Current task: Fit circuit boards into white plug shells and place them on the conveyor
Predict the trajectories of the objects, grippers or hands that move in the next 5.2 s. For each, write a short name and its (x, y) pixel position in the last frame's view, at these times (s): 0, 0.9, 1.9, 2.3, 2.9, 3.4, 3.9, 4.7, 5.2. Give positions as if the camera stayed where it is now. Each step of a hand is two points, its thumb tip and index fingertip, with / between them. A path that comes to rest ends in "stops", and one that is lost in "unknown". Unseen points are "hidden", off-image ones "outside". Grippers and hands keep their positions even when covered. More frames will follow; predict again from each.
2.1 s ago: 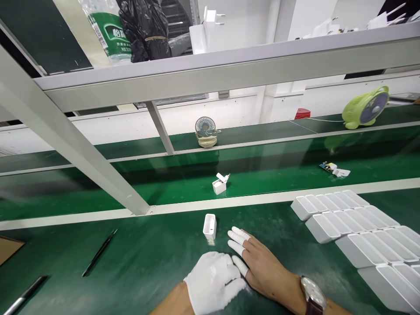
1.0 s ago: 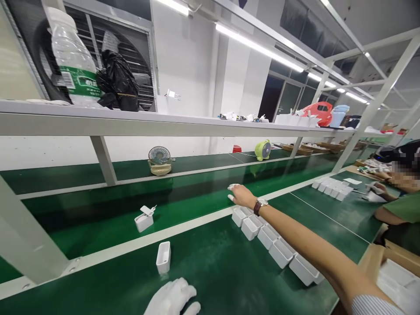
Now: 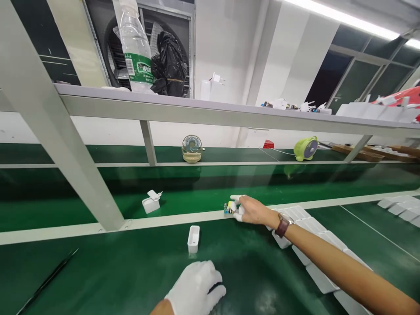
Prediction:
white plug shell: (194, 239) (195, 240) (204, 267) stops
circuit board with white plug cap: (231, 208) (227, 257) (222, 267) (219, 270) (216, 271) (217, 271) (216, 268) (221, 268) (224, 264)
left hand: (224, 283)/(218, 290) (202, 255)/(195, 225) (207, 269)/(210, 257) (207, 274)/(207, 273) (208, 275)/(207, 275) (208, 275)/(208, 276) (208, 276)/(211, 266) (212, 275)/(212, 273) (211, 271)/(211, 266)
right hand: (237, 215)/(233, 204) (230, 262)/(221, 241) (231, 280)/(225, 255) (229, 282)/(223, 259) (229, 282)/(223, 259) (229, 282)/(223, 259) (225, 294)/(224, 246) (230, 285)/(225, 254) (233, 285)/(228, 253)

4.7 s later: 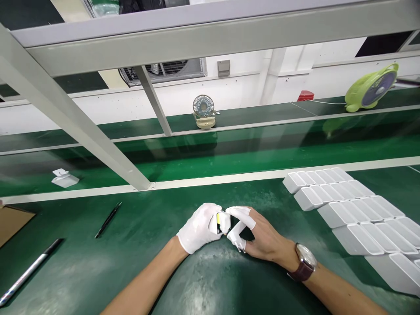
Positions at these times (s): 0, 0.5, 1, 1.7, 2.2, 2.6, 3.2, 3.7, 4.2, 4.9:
circuit board with white plug cap: (224, 223) (226, 221) (224, 222) (224, 224) (227, 225) (216, 211) (219, 213) (219, 205) (217, 214) (215, 216)
left hand: (221, 225)/(221, 224) (220, 222)/(220, 219) (219, 222)/(220, 220) (220, 223)/(221, 221) (227, 233)/(229, 218) (227, 229)/(229, 214) (222, 221)/(221, 205) (203, 206)/(210, 196) (217, 212)/(215, 204) (214, 207)/(214, 204)
right hand: (237, 234)/(231, 211) (239, 235)/(234, 210) (240, 235)/(233, 211) (239, 238)/(231, 213) (235, 235)/(233, 213) (234, 230)/(227, 215) (234, 231)/(223, 222) (232, 225)/(220, 219) (228, 230)/(219, 221) (227, 226)/(222, 213)

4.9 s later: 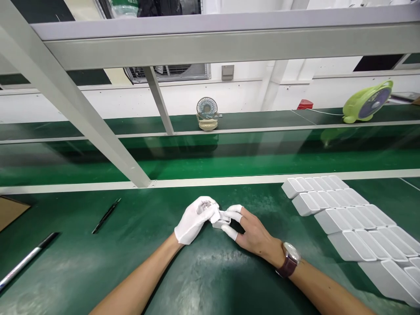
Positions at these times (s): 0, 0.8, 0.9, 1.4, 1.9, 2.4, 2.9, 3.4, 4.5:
white plug shell: (221, 220) (219, 223) (220, 222) (230, 221) (231, 219) (225, 222) (223, 222) (222, 223) (224, 226)
circuit board with white plug cap: (216, 216) (214, 220) (215, 219) (225, 217) (225, 216) (218, 219) (216, 219) (216, 219) (219, 217)
right hand: (227, 227)/(223, 213) (227, 227)/(225, 214) (226, 227)/(224, 214) (225, 227)/(225, 217) (230, 229)/(229, 215) (230, 229)/(229, 220) (231, 231)/(228, 219) (231, 230)/(226, 214) (230, 228)/(222, 220)

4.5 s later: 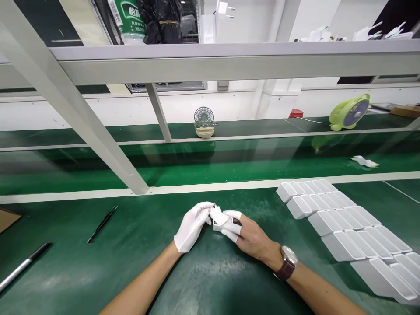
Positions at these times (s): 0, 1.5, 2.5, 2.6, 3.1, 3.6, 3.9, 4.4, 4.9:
white plug shell: (222, 224) (216, 233) (191, 165) (192, 165) (64, 180) stops
circuit board with white plug cap: (218, 215) (217, 218) (185, 161) (186, 160) (50, 176) stops
white plug shell: (283, 192) (283, 192) (283, 192) (283, 192) (283, 192) (278, 201) (216, 187) (204, 204) (204, 208)
circuit board with white plug cap: (366, 162) (366, 162) (366, 162) (366, 162) (366, 162) (366, 162) (366, 162) (366, 162) (264, 162)
left hand: (208, 210)/(212, 205) (223, 228)/(221, 210) (179, 174)/(174, 171) (182, 175)/(177, 172) (290, 207)/(295, 200) (291, 212)/(291, 213) (225, 196)/(224, 197) (207, 217)/(204, 207) (205, 218)/(200, 194)
right hand: (228, 232)/(220, 224) (229, 221)/(227, 214) (226, 232)/(220, 223) (225, 232)/(220, 223) (223, 229)/(220, 221) (225, 228)/(222, 223) (226, 230)/(226, 223) (232, 209)/(231, 202) (261, 169)/(263, 164)

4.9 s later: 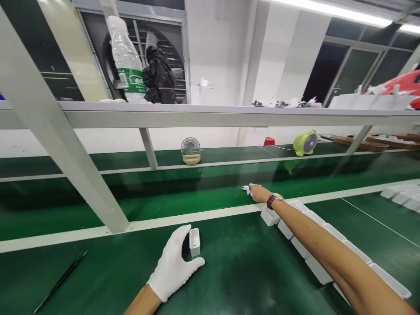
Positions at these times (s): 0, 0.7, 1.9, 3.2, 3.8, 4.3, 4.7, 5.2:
white plug shell: (195, 242) (195, 242) (207, 264) (208, 269) (210, 271) (214, 263) (210, 266) (208, 269)
circuit board with white plug cap: (248, 189) (219, 241) (221, 259) (216, 265) (217, 267) (207, 263) (203, 252) (198, 257)
left hand: (196, 255)/(190, 227) (199, 258)/(189, 226) (206, 270)/(210, 242) (209, 273)/(215, 247) (210, 273)/(218, 248) (212, 276)/(214, 255) (202, 252)/(205, 237) (199, 246)/(201, 250)
right hand: (247, 195)/(248, 190) (228, 249)/(222, 235) (235, 271)/(227, 250) (230, 277)/(219, 260) (227, 280)/(216, 259) (232, 266)/(220, 254) (224, 283)/(213, 264) (218, 283)/(209, 265)

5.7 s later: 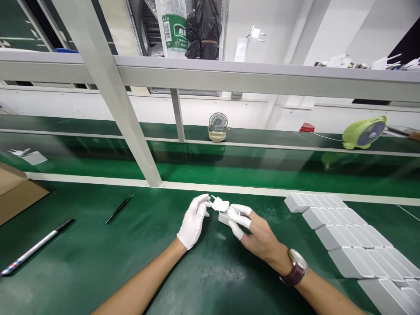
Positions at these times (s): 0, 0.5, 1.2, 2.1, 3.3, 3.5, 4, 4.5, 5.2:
white plug shell: (227, 218) (230, 218) (232, 214) (233, 218) (256, 216) (262, 216) (241, 167) (280, 161) (280, 161)
circuit board with white plug cap: (220, 206) (225, 211) (227, 207) (229, 216) (254, 215) (261, 215) (239, 164) (282, 157) (282, 157)
left hand: (204, 204)/(209, 197) (217, 212)/(220, 209) (217, 212)/(221, 209) (228, 233)/(227, 207) unknown
right hand: (235, 225)/(227, 217) (230, 235)/(225, 221) (228, 235)/(222, 221) (235, 217)/(228, 218) (233, 229)/(228, 215) (235, 225)/(229, 214) (232, 227)/(226, 221) stops

